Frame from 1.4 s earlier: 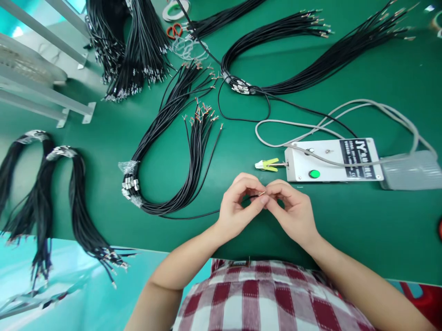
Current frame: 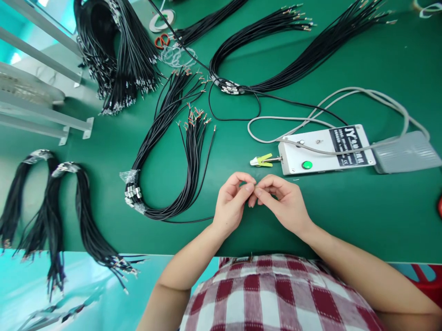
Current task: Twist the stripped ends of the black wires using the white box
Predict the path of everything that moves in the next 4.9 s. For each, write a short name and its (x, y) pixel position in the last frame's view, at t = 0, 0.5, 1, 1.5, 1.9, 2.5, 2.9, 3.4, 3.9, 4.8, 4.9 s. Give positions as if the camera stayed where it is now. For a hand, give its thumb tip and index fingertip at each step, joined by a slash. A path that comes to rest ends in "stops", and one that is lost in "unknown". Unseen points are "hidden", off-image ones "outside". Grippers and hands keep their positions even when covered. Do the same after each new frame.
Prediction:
single black wire: (204, 220) (203, 220) (204, 219) (203, 219) (204, 220) (204, 220) (204, 223) (206, 226) (206, 226) (179, 233) (177, 235)
left hand: (256, 184)/(254, 183) (256, 184)/(255, 185) (256, 182)/(249, 183) (253, 181)/(247, 184) (252, 180)/(248, 183) (255, 181)/(248, 183) (262, 189)/(260, 185) (257, 185)/(256, 185) (254, 182)/(255, 185) (248, 176)/(243, 180) (247, 175)/(243, 180)
right hand: (252, 190)/(257, 195) (251, 189)/(256, 195) (254, 190)/(254, 185) (254, 186)/(255, 188) (260, 181)/(260, 184) (255, 187)/(256, 190) (254, 187)/(256, 190) (258, 184)/(258, 190) (258, 182)/(257, 187) (259, 177)/(258, 180) (264, 176)/(263, 177)

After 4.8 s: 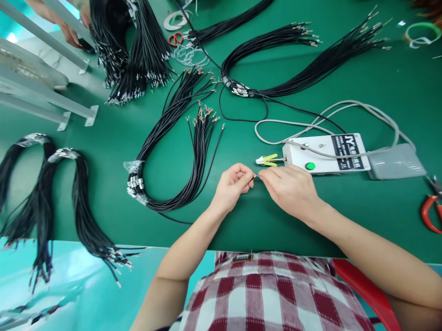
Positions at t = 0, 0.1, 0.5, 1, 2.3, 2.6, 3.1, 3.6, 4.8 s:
single black wire: (188, 222) (188, 223) (185, 225) (202, 216) (184, 224) (188, 220) (196, 214) stops
left hand: (258, 171)/(251, 177) (257, 171)/(251, 176) (261, 173)/(251, 179) (253, 178)/(259, 181) (252, 165)/(246, 171) (254, 161)/(249, 167) (255, 158)/(253, 162) stops
right hand: (266, 175)/(264, 177) (271, 173)/(270, 175) (261, 178)/(255, 177) (263, 179)/(261, 182) (274, 163)/(272, 156) (276, 157)/(275, 165) (274, 155)/(274, 167) (275, 156)/(274, 166) (278, 157)/(275, 164)

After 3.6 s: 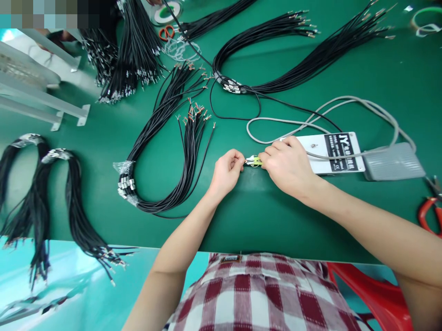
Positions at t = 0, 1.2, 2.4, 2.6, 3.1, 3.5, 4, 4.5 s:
single black wire: (182, 217) (181, 217) (180, 219) (179, 219) (164, 229) (173, 230) (181, 236) (171, 238)
left hand: (245, 159)/(243, 164) (243, 159)/(243, 163) (242, 160)/(243, 164) (243, 161)/(243, 165) (230, 162)/(230, 166) (252, 196)/(243, 180) (255, 200)/(241, 185) (231, 180)/(222, 172)
right hand: (265, 156)/(265, 166) (269, 157)/(266, 164) (293, 164)/(287, 155) (314, 183)/(310, 178) (303, 183)/(300, 179) (264, 196)/(261, 181) (255, 191)/(257, 195) (275, 186)/(271, 186)

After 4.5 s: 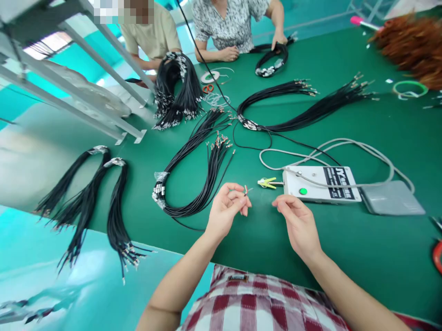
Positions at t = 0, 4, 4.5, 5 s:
bundle of black wires with white labels: (160, 191) (226, 180) (238, 182) (231, 182)
left hand: (245, 192)/(239, 187) (224, 225)/(219, 215) (177, 247)/(192, 234) (169, 216)/(180, 203)

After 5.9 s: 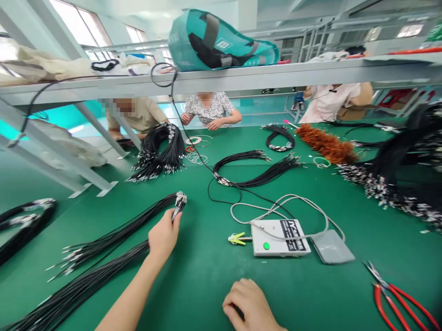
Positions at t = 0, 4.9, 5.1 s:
bundle of black wires with white labels: (179, 202) (246, 155) (246, 155)
bundle of black wires with white labels: (222, 180) (222, 180) outside
left hand: (179, 215)/(175, 214) (203, 213)/(201, 202) (197, 250)/(198, 240)

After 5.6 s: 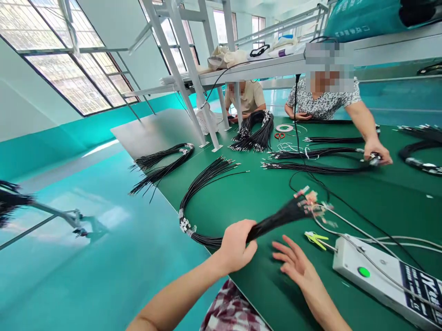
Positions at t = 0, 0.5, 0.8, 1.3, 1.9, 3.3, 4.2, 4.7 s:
bundle of black wires with white labels: (186, 226) (195, 212) (207, 199) (210, 203) stops
single black wire: hidden hidden hidden (286, 259) (303, 274) (314, 272) (310, 266) (309, 266)
left hand: (254, 242)/(261, 229) (228, 254)/(223, 236) (254, 245)/(257, 232) (277, 258)/(271, 259) (298, 275)/(295, 273) (314, 273)/(313, 283) (316, 271)/(306, 272) (316, 272)/(305, 271)
right hand: (284, 262)/(280, 238) (288, 271)/(279, 267) (298, 309)/(284, 307) (347, 278)/(327, 264) (326, 282)/(321, 284) (332, 271)/(323, 270) (325, 269)/(319, 272) (325, 270)/(318, 272)

